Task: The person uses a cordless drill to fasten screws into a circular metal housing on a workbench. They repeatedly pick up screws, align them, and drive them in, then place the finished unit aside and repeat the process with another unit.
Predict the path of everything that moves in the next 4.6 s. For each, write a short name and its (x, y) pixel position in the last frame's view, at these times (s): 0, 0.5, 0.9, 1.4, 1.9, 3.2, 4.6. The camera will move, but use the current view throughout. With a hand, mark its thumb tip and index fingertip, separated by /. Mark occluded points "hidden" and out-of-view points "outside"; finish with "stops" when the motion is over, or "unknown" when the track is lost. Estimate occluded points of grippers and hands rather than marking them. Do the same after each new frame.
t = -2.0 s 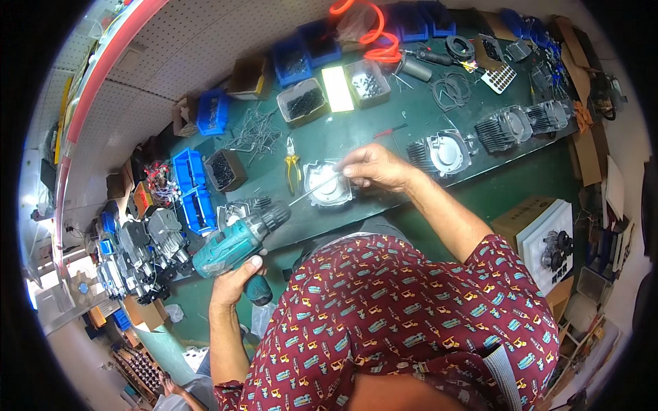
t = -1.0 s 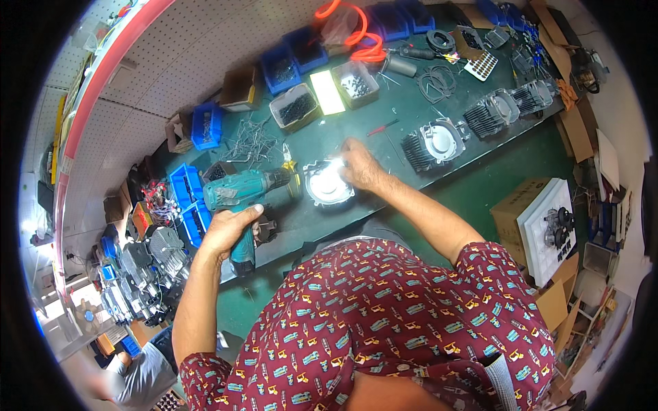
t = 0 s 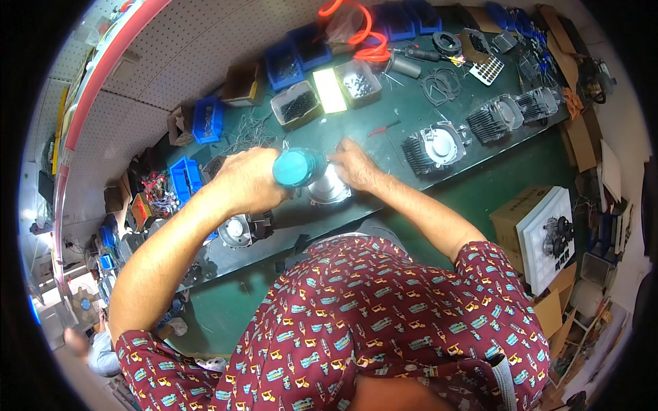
teal cordless drill: (297, 167) (245, 203) (251, 222) (251, 219) (244, 227) (270, 260) (262, 269)
left hand: (283, 193)/(280, 177) (266, 225)/(259, 205) (273, 240)/(269, 233) (271, 234)/(270, 220) (262, 242)/(263, 228) (282, 277)/(275, 261) (281, 283)/(270, 275)
right hand: (338, 168)/(329, 159) (371, 139)/(367, 130) (362, 149)/(360, 144) (358, 150)/(351, 144) (349, 156)/(340, 145) unknown

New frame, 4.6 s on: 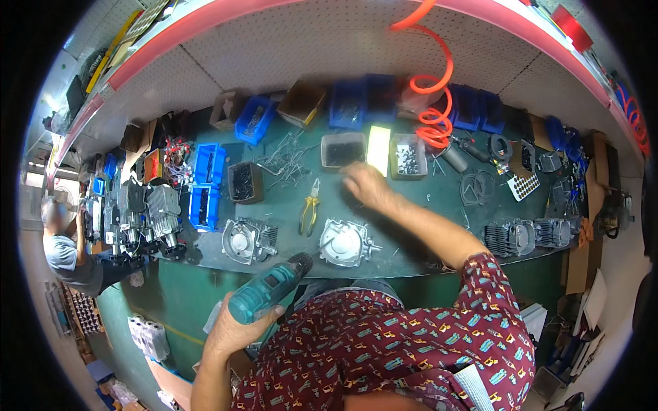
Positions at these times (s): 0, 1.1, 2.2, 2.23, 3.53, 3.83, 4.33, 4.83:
teal cordless drill: (267, 289) (249, 268) (257, 267) (257, 267) (236, 275) (241, 278) (265, 285) (278, 249)
left hand: (283, 309)/(273, 296) (265, 286)/(260, 274) (273, 287)/(270, 276) (273, 287)/(270, 276) (256, 295)/(254, 281) (257, 297)/(253, 280) (274, 301)/(268, 290) (278, 274)/(277, 256)
right hand: (347, 182)/(344, 174) (365, 171)/(364, 172) (362, 205)/(358, 201) (363, 205)/(359, 201) (347, 222)/(340, 218) stops

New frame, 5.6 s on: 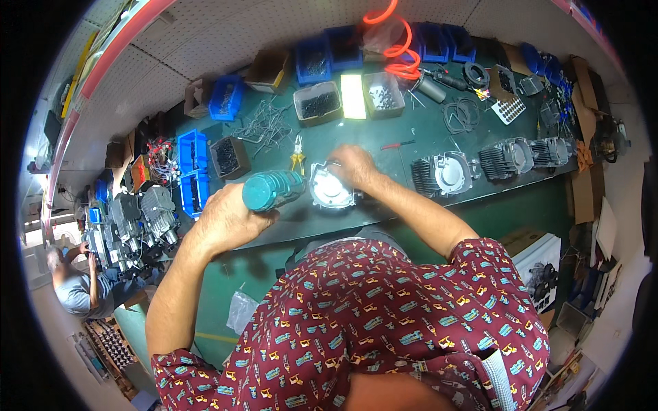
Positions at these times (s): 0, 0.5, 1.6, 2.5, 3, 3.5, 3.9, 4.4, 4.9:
teal cordless drill: (271, 190) (261, 219) (248, 222) (299, 231) (310, 217) (286, 211) (288, 207) (322, 202) (350, 203)
left hand: (274, 219)/(271, 197) (282, 238)/(276, 220) (268, 242)/(268, 229) (299, 250)/(296, 233) (312, 238)/(304, 226) (302, 242)/(300, 210) (305, 229)/(297, 211) (335, 226)/(334, 213) (373, 223)/(364, 207)
right hand: (332, 167)/(332, 157) (368, 155)/(361, 150) (361, 166)/(352, 164) (337, 170)/(339, 165) (331, 171)/(334, 169) (326, 163)/(325, 160) (395, 174)/(390, 170) (418, 197)/(411, 194) (449, 148)/(445, 148)

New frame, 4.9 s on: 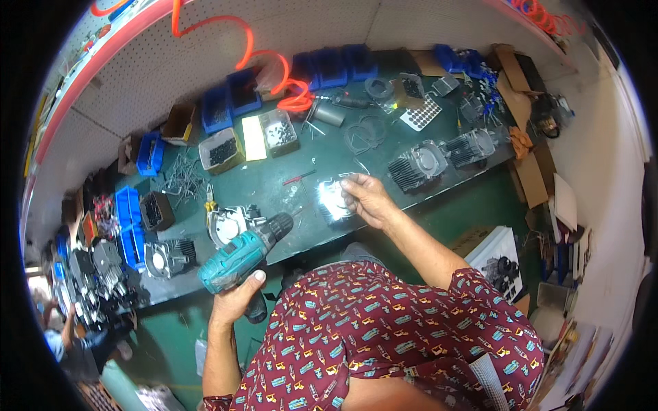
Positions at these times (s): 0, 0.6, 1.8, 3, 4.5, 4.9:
teal cordless drill: (240, 259) (291, 258) (329, 254) (321, 187) (275, 260) (294, 278)
left hand: (262, 276)/(256, 261) (325, 265)/(307, 254) (338, 265)/(321, 257) (336, 211)/(321, 199) (305, 265)/(293, 255) (325, 280)/(311, 273)
right hand: (345, 183)/(342, 184) (358, 162)/(346, 163) (341, 188)/(329, 178) (335, 176)/(323, 169) (332, 161)/(323, 162) (342, 169)/(327, 173)

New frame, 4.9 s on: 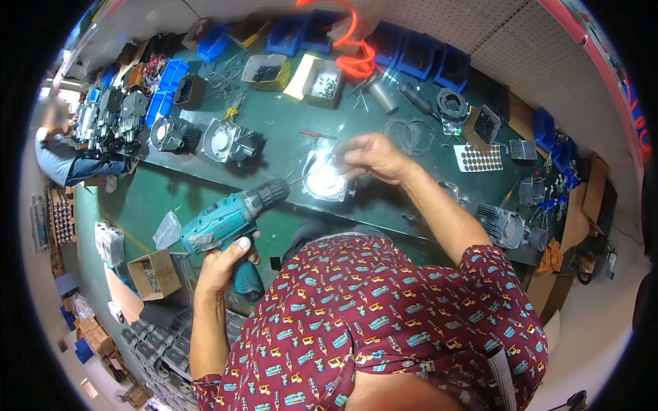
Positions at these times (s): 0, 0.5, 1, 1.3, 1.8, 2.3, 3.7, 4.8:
teal cordless drill: (226, 221) (230, 228) (241, 219) (254, 221) (269, 213) (285, 221) (212, 225) (231, 206)
left hand: (246, 242)/(249, 228) (249, 250)/(243, 238) (259, 244)/(256, 224) (261, 244)/(264, 222) (277, 235)/(275, 217) (282, 239)/(275, 227) (231, 237)/(224, 225) (253, 230)/(249, 213)
right hand: (347, 157)/(335, 152) (330, 187)/(311, 146) (330, 188)/(312, 148) (330, 187)/(311, 147) (328, 185)/(308, 147) (329, 183)/(306, 147) (327, 87)/(325, 86) (346, 120)/(339, 124)

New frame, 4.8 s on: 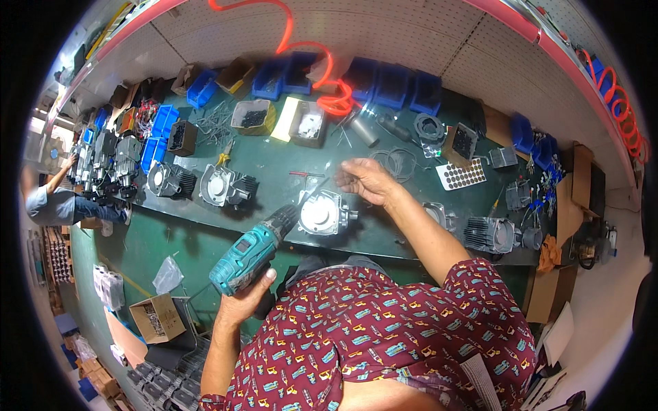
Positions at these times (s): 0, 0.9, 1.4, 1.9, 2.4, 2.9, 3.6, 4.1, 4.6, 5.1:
teal cordless drill: (249, 255) (241, 270) (257, 272) (262, 223) (268, 223) (243, 239) (255, 253) (258, 269) (297, 246) (306, 240)
left hand: (273, 276)/(267, 260) (264, 287)/(257, 267) (271, 288)/(265, 280) (270, 244)/(264, 230) (269, 245)/(263, 234) (264, 263)/(258, 243) (278, 271)/(273, 255) (275, 289)/(271, 275) (300, 270)/(293, 256) (308, 261)/(300, 249)
right hand: (345, 164)/(339, 169) (325, 180)/(323, 188) (325, 197)/(329, 188) (327, 200)/(323, 192) (326, 199)/(321, 192) (351, 179)/(343, 175) (345, 186)/(348, 194) (336, 191)/(338, 191) (329, 199)/(333, 191) (323, 198)/(328, 192)

